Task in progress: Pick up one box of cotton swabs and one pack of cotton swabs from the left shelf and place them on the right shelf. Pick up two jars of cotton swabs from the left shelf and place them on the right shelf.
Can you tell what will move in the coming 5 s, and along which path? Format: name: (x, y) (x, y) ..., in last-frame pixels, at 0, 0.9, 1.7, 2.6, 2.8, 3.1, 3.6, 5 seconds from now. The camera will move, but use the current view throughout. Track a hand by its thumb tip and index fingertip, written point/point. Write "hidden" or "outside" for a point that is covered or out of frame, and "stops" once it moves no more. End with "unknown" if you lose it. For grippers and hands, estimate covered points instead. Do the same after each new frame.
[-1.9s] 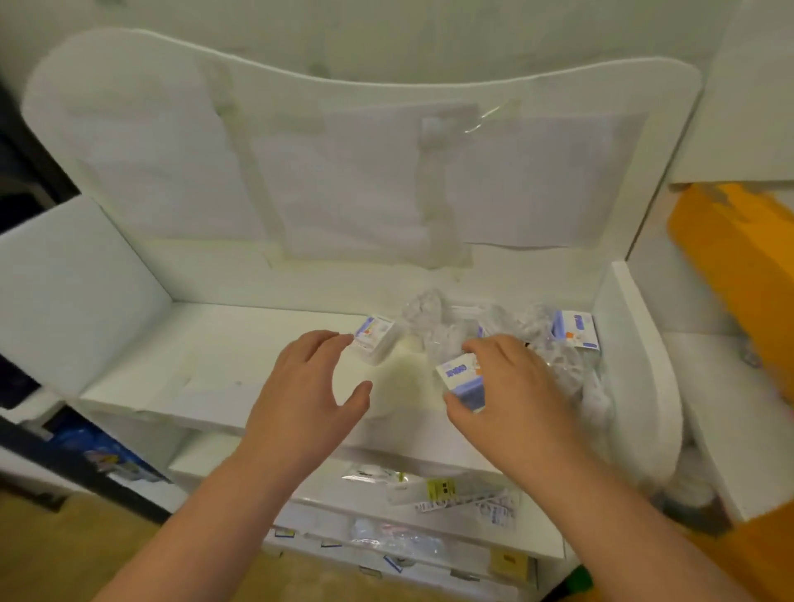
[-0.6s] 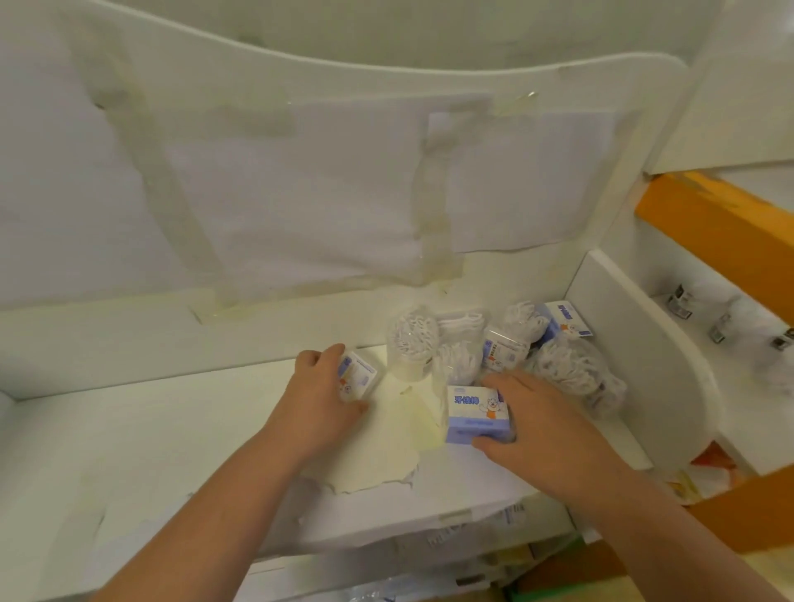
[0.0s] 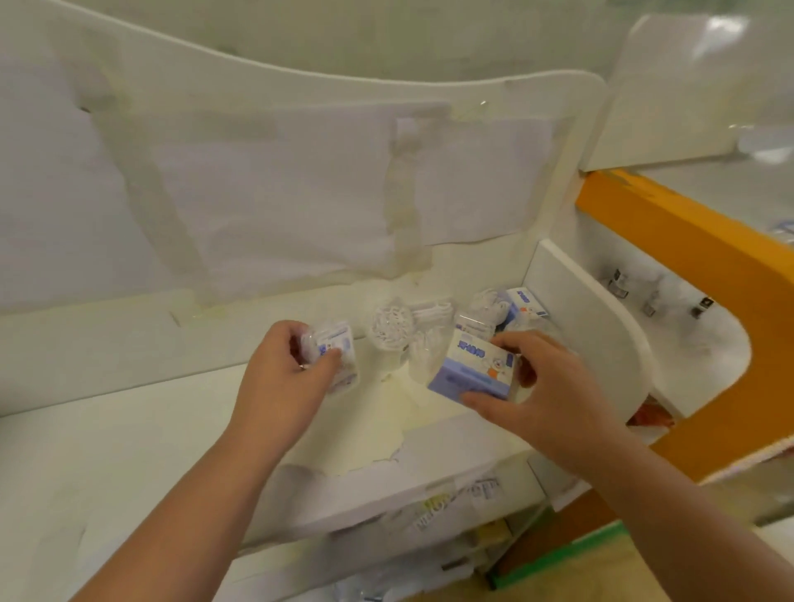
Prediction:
blue and white cotton swab box: (474, 367) outside outside outside outside outside outside outside
clear flat cotton swab pack: (331, 353) outside outside outside outside outside stops
left hand: (334, 353)/(321, 342) outside outside outside outside outside outside/(787, 244) outside
right hand: (466, 400)/(486, 340) outside outside outside outside outside outside outside

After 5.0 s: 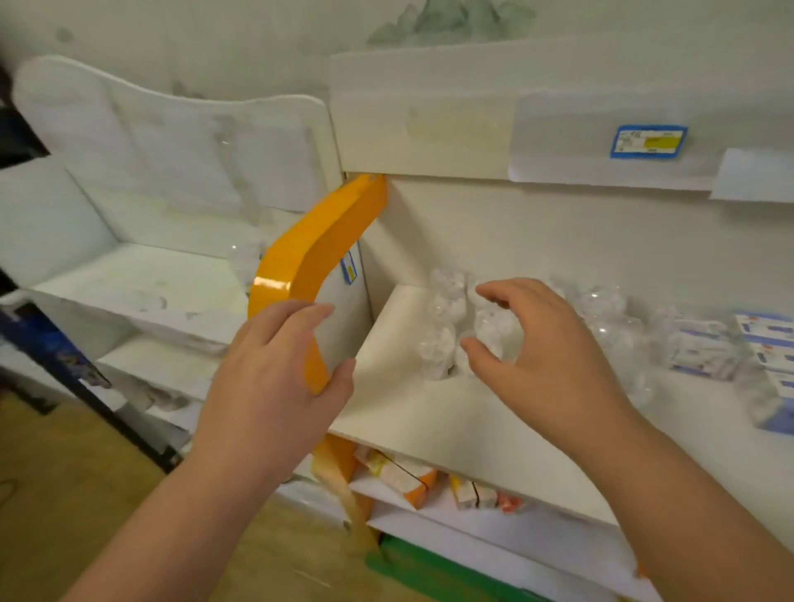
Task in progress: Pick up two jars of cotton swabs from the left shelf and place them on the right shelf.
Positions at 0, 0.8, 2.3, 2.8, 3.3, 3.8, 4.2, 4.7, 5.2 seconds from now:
clear round cotton swab jar: (246, 261) (246, 261) (238, 253) (222, 249) (170, 274) (201, 400) (374, 366) (424, 295) (448, 308)
small clear cotton swab jar: hidden hidden (240, 280) (232, 275) (195, 344) (331, 502) (450, 477) (438, 394) (434, 388)
left hand: (349, 363)/(328, 305) (100, 335)/(90, 288) (229, 263)/(241, 231) (217, 259)/(221, 224) (163, 294)/(169, 238) (163, 449)/(198, 352) (367, 408)/(377, 315) (431, 320)/(425, 244) (469, 335)/(451, 259)
right hand: (467, 342)/(475, 291) (134, 320)/(145, 271) (209, 272)/(225, 256) (199, 268)/(206, 247) (141, 342)/(160, 314) (258, 502)/(298, 471) (399, 468)/(440, 441) (408, 391)/(434, 360) (452, 428)/(479, 378)

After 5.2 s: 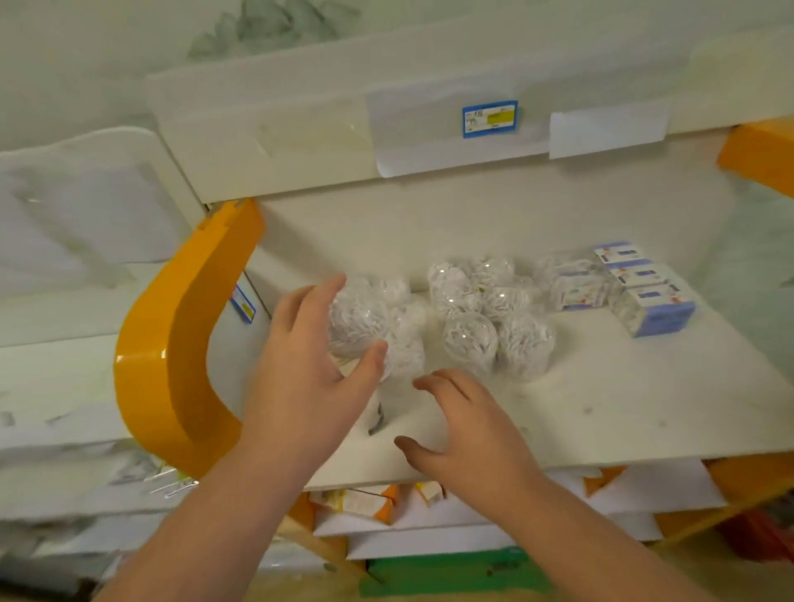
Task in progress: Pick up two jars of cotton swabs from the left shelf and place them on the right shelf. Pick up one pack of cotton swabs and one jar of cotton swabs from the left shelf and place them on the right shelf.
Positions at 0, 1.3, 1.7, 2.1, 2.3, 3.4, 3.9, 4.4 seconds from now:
clear round cotton swab jar: (356, 323) (477, 390) stops
clear flat cotton swab pack: (148, 330) (148, 330) (148, 330) (148, 330) (148, 330) (148, 330) (141, 340) (109, 325)
clear round cotton swab jar: (177, 351) (177, 351) (177, 351) (177, 351) (177, 351) (177, 351) (166, 357) (144, 349)
left hand: (384, 344)/(342, 273) (472, 403)/(421, 327) (101, 452)/(8, 386) outside outside (110, 334)/(122, 301) (128, 344)/(145, 321) (100, 331)/(95, 317)
right hand: (398, 440)/(409, 379) (533, 376)/(530, 322) (310, 404)/(302, 340) (16, 477)/(22, 405) outside (114, 359)/(124, 329) (134, 353)/(155, 318) (118, 357)/(128, 319)

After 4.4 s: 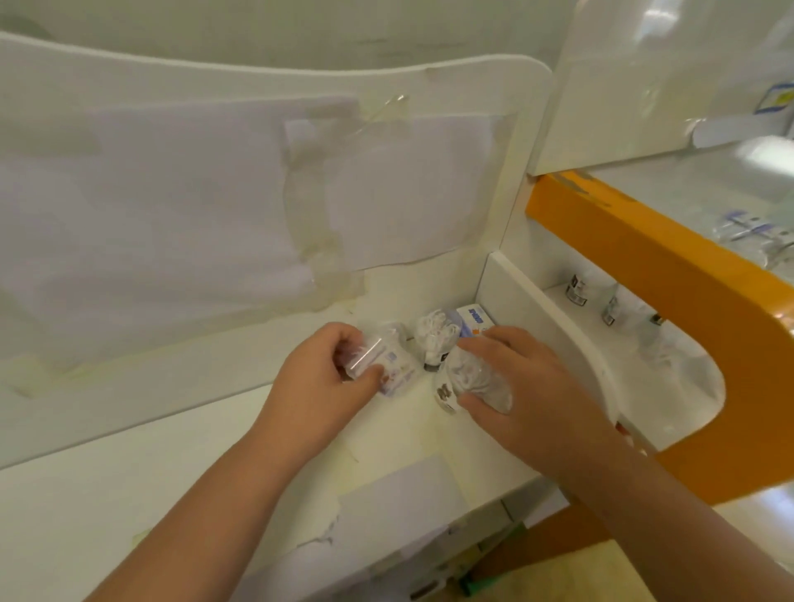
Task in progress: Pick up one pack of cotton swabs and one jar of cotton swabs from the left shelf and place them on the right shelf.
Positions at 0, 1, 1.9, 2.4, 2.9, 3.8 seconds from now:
clear flat cotton swab pack: (383, 361) outside outside outside outside outside
clear round cotton swab jar: (471, 381) outside outside outside outside hidden
left hand: (378, 374)/(368, 354) outside outside outside outside outside/(780, 262)
right hand: (460, 400)/(457, 344) outside outside outside outside outside

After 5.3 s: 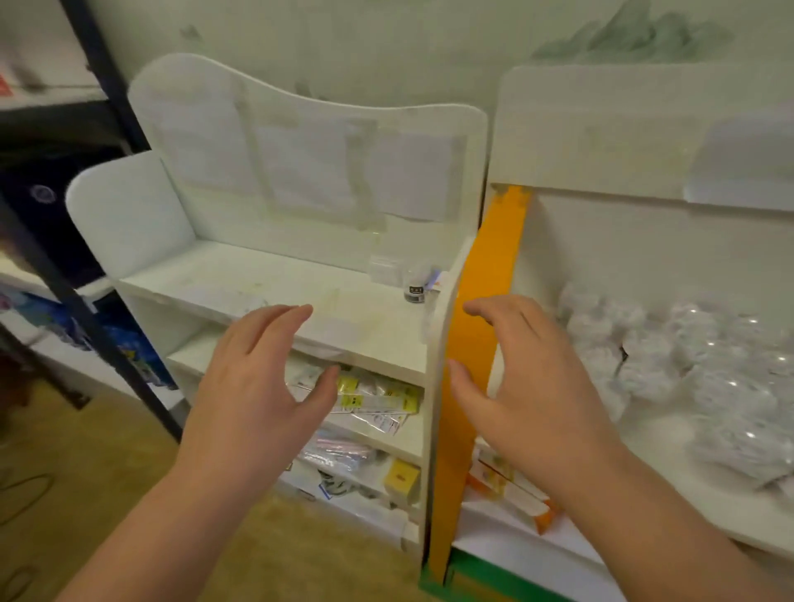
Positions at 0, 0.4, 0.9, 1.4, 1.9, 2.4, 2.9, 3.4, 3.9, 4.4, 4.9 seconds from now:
clear flat cotton swab pack: (387, 269) (387, 269) (387, 269) (387, 269) (393, 275) (366, 275) (348, 256) (345, 261) (399, 398) (573, 465) (667, 398)
small clear cotton swab jar: (417, 284) (417, 284) (417, 284) (417, 284) (417, 284) (414, 279) (402, 272) (372, 307) (486, 529) (668, 601) (672, 459)
left hand: (336, 372)/(310, 306) (285, 341)/(273, 293) (285, 266)/(284, 232) (359, 256)/(371, 233) (376, 278)/(390, 268) (353, 277)/(362, 273) (341, 260)/(351, 248) (339, 274)/(343, 253) (383, 427)/(403, 399) (575, 495)/(590, 461) (676, 417)/(690, 384)
right hand: (452, 361)/(459, 304) (333, 345)/(341, 299) (320, 292)/(330, 265) (377, 275)/(394, 257) (388, 282)/(406, 266) (395, 272)/(411, 256) (380, 265)/(399, 248) (344, 298)/(370, 268) (428, 515)/(493, 481) (623, 584)/(711, 562) (642, 437)/(679, 416)

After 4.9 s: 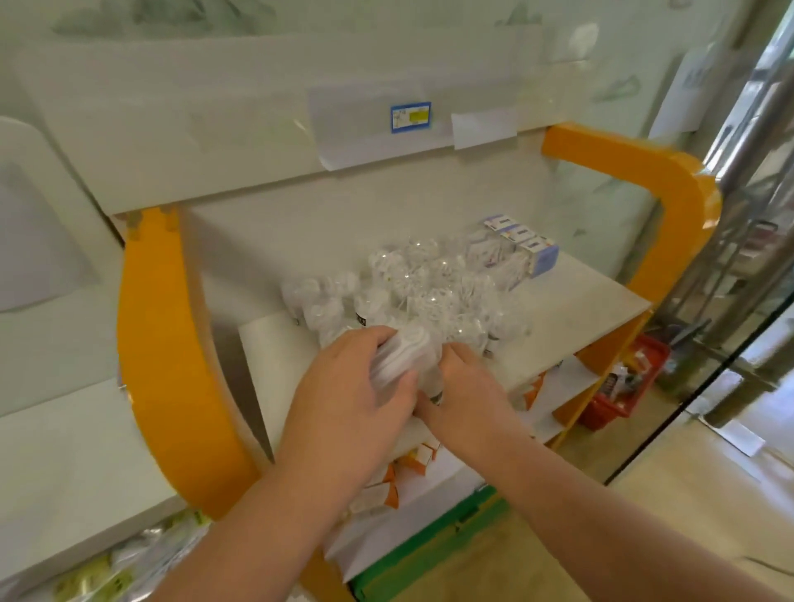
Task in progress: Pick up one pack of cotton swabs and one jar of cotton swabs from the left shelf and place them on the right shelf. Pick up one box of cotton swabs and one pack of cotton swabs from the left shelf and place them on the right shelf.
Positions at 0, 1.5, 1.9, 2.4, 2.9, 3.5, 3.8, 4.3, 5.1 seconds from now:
clear flat cotton swab pack: (406, 356) (549, 296) (557, 300) (548, 287) (542, 290) (542, 290) hidden hidden hidden
small clear cotton swab jar: (434, 385) hidden (409, 366) (409, 366) (409, 366) (409, 366) (409, 366) (409, 366) hidden
left hand: (419, 371)/(413, 336) (547, 292)/(564, 282) (565, 283)/(568, 282) (551, 285)/(563, 271) (535, 258)/(519, 229) (336, 417)/(268, 375) outside outside outside
right hand: (409, 387)/(419, 351) (638, 295)/(624, 273) (631, 293)/(616, 272) (631, 286)/(616, 265) (595, 267)/(579, 244) (440, 340)/(413, 294) (262, 479)/(227, 403) outside outside/(26, 405)

